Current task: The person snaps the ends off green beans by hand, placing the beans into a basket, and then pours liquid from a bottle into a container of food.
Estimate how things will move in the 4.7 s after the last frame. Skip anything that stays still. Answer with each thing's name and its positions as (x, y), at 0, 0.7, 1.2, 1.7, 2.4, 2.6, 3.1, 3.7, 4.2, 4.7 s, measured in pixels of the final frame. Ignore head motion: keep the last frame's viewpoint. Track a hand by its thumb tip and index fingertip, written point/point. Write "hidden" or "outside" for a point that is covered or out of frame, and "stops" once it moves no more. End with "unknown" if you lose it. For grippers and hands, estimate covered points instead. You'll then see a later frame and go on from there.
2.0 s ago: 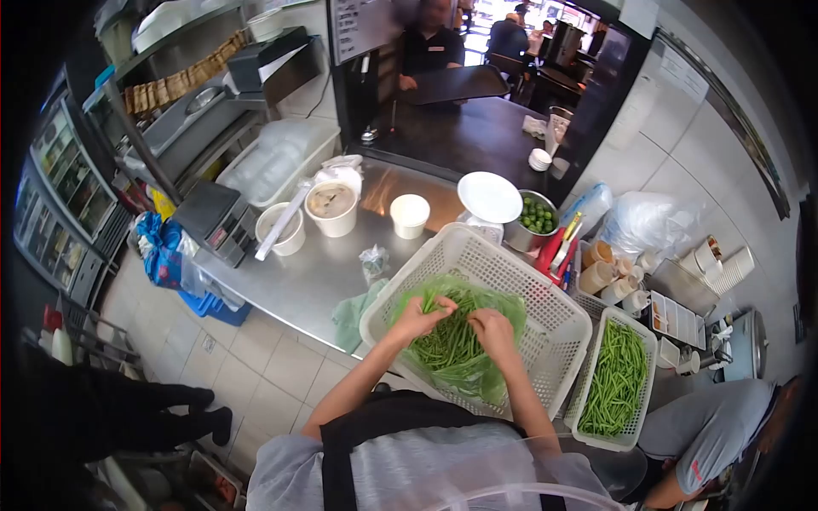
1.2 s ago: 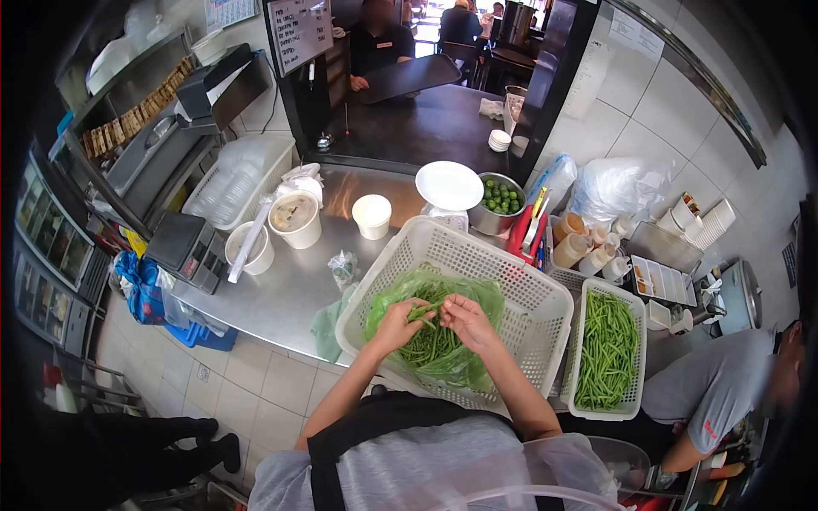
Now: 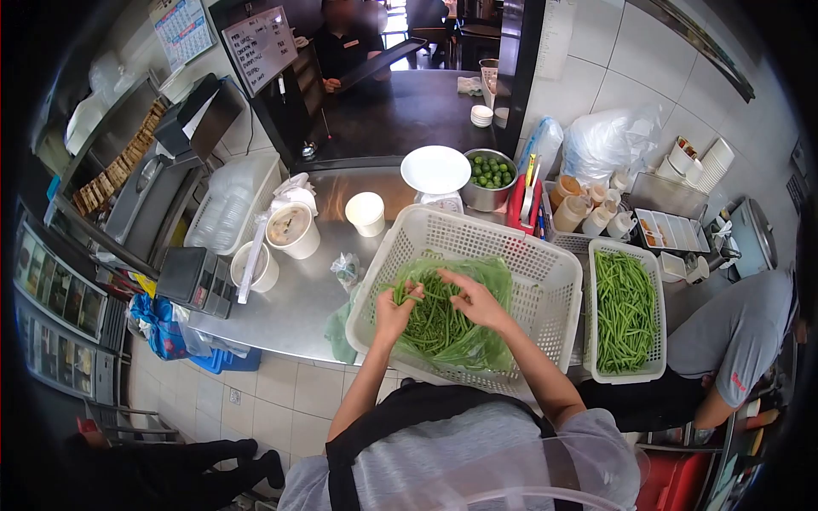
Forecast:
bunch of green beans: (397, 298) (384, 291) (395, 309) (398, 304) (412, 309) (415, 309) (391, 299) (387, 301) (397, 307) (397, 269)
left hand: (419, 287)/(417, 286) (406, 281)/(406, 282) (414, 298)/(411, 302) (418, 301)/(420, 298) (425, 310)/(420, 297) (427, 310)/(423, 297) (409, 292)/(409, 290) (404, 291)/(411, 290) (416, 294)/(422, 303) (412, 251)/(414, 267)
right hand: (449, 296)/(443, 281) (459, 277)/(454, 281) (444, 324)/(432, 316) (434, 298)/(421, 285) (442, 292)/(447, 297) (443, 289)/(444, 296) (432, 308)/(425, 307) (448, 288)/(443, 292) (435, 312)/(428, 302) (466, 313)/(455, 299)

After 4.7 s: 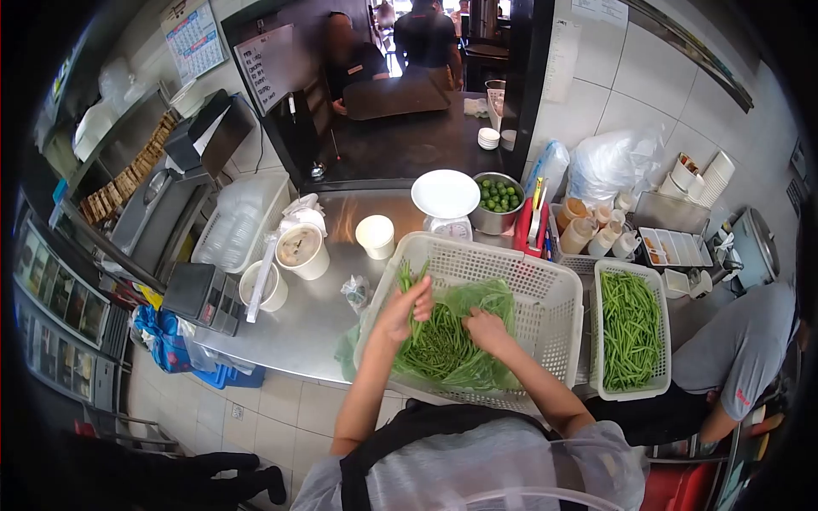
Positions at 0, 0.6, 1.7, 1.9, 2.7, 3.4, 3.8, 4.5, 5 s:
bunch of green beans: (410, 294) (414, 326) (411, 314) (408, 312) (404, 313) (413, 316) (423, 322) (412, 318) (399, 324)
left hand: (425, 276)/(427, 291) (443, 325)/(442, 322) (422, 313)/(418, 301) (419, 309)/(416, 298) (412, 306)/(414, 298) (428, 312)/(425, 301) (435, 324)/(433, 316) (430, 310)/(435, 315) (401, 301)/(410, 298)
right hand: (475, 335)/(464, 322) (450, 324)/(447, 330) (453, 337)/(449, 330) (443, 327)/(437, 321) (446, 314)/(440, 316) (445, 317)/(439, 278) (441, 329)/(431, 315) (451, 320)/(446, 307) (449, 317)/(451, 321)

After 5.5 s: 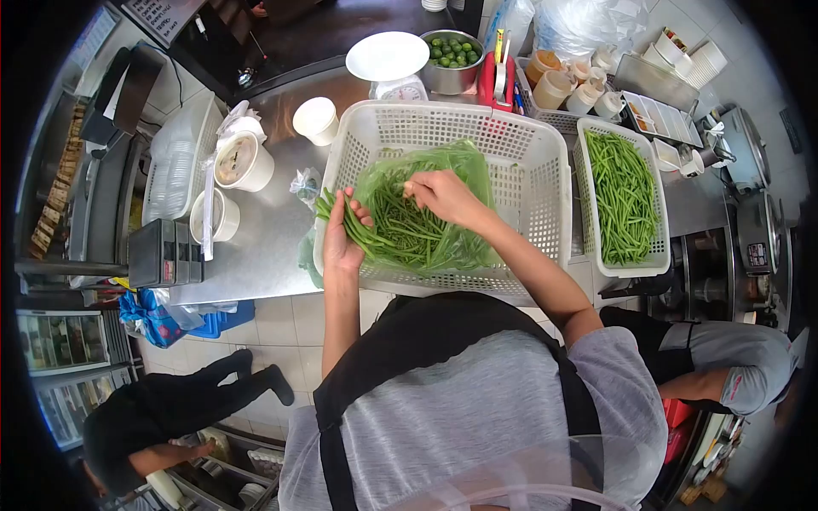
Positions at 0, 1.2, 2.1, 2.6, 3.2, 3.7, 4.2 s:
bunch of green beans: (348, 221) (380, 229) (359, 233) (362, 230) (380, 223) (378, 223) (360, 219)
left hand: (337, 192)/(347, 190) (402, 214)/(408, 214) (354, 207)/(359, 202) (356, 201)/(365, 204) (403, 222)/(399, 214) (397, 219)/(387, 215) (381, 211)/(380, 207)
right hand: (411, 194)/(410, 193) (402, 180)/(405, 195) (414, 185)/(415, 189) (434, 237)/(435, 228) (408, 205)/(406, 196) (416, 202)/(424, 200) (400, 222)/(396, 225)

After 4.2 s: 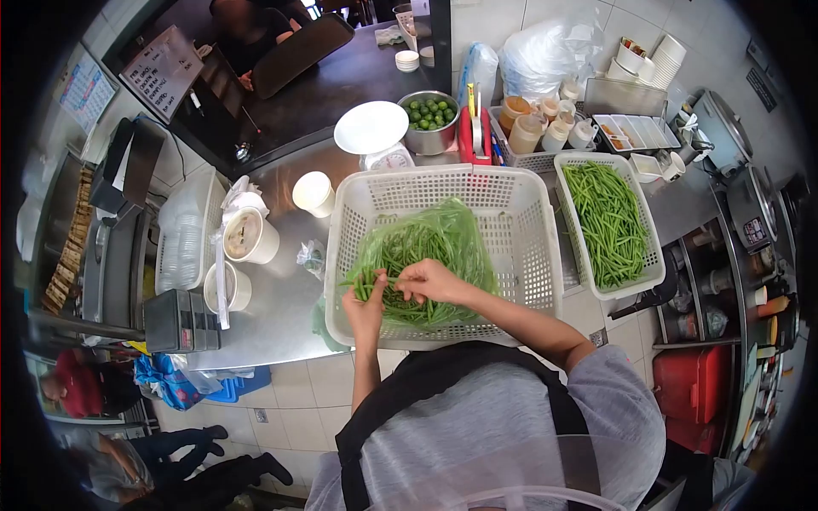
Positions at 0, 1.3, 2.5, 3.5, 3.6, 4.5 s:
bunch of green beans: (364, 286) (348, 297) (385, 286) (342, 287) (344, 288) (287, 359)
left hand: (382, 276)/(381, 273) (359, 280)/(363, 289) (402, 280)/(399, 277) (347, 271)/(351, 268) (349, 271)/(351, 266) (291, 339)/(286, 345)
right hand: (401, 284)/(398, 287) (399, 276)/(382, 253) (407, 262)/(402, 261) (397, 277)/(396, 276) (400, 272)/(403, 271) (265, 261)/(275, 251)

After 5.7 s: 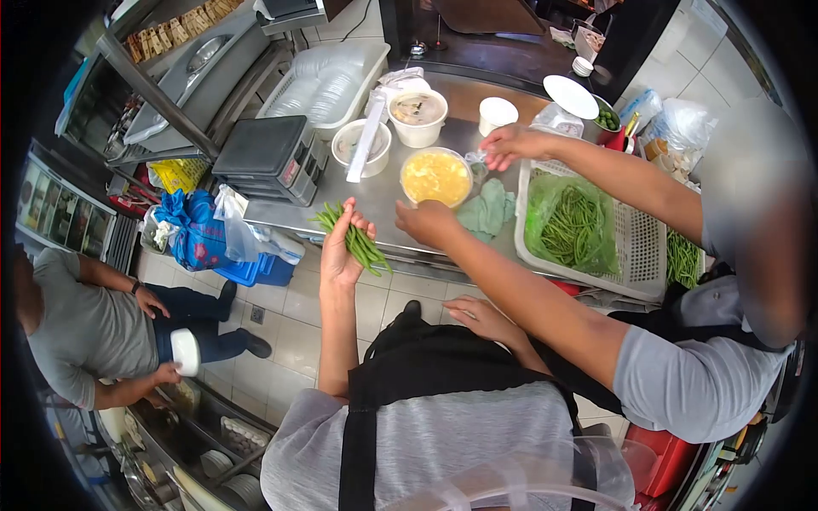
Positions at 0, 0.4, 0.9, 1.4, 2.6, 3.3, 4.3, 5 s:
bunch of green beans: (354, 239) (391, 219) (520, 219) (689, 242) hidden hidden hidden hidden
translucent squeeze bottle of brown liquid: (677, 180) (677, 180) (677, 180) (677, 180) (692, 136) (498, 141) (672, 127) (682, 172)
left hand: (348, 208)/(351, 198) (403, 201)/(409, 209) (543, 236)/(538, 235) (654, 218)/(642, 186) (502, 224)/(505, 227) (473, 238)/(471, 233) (398, 211)/(400, 203) (481, 233)/(473, 231)
right hand: (433, 294)/(429, 283) (418, 238)/(421, 208) (507, 243)/(509, 224) (681, 244)/(676, 258) (687, 132)/(698, 132) (481, 160)/(474, 152) (661, 121)/(666, 107) (672, 176)/(690, 175)

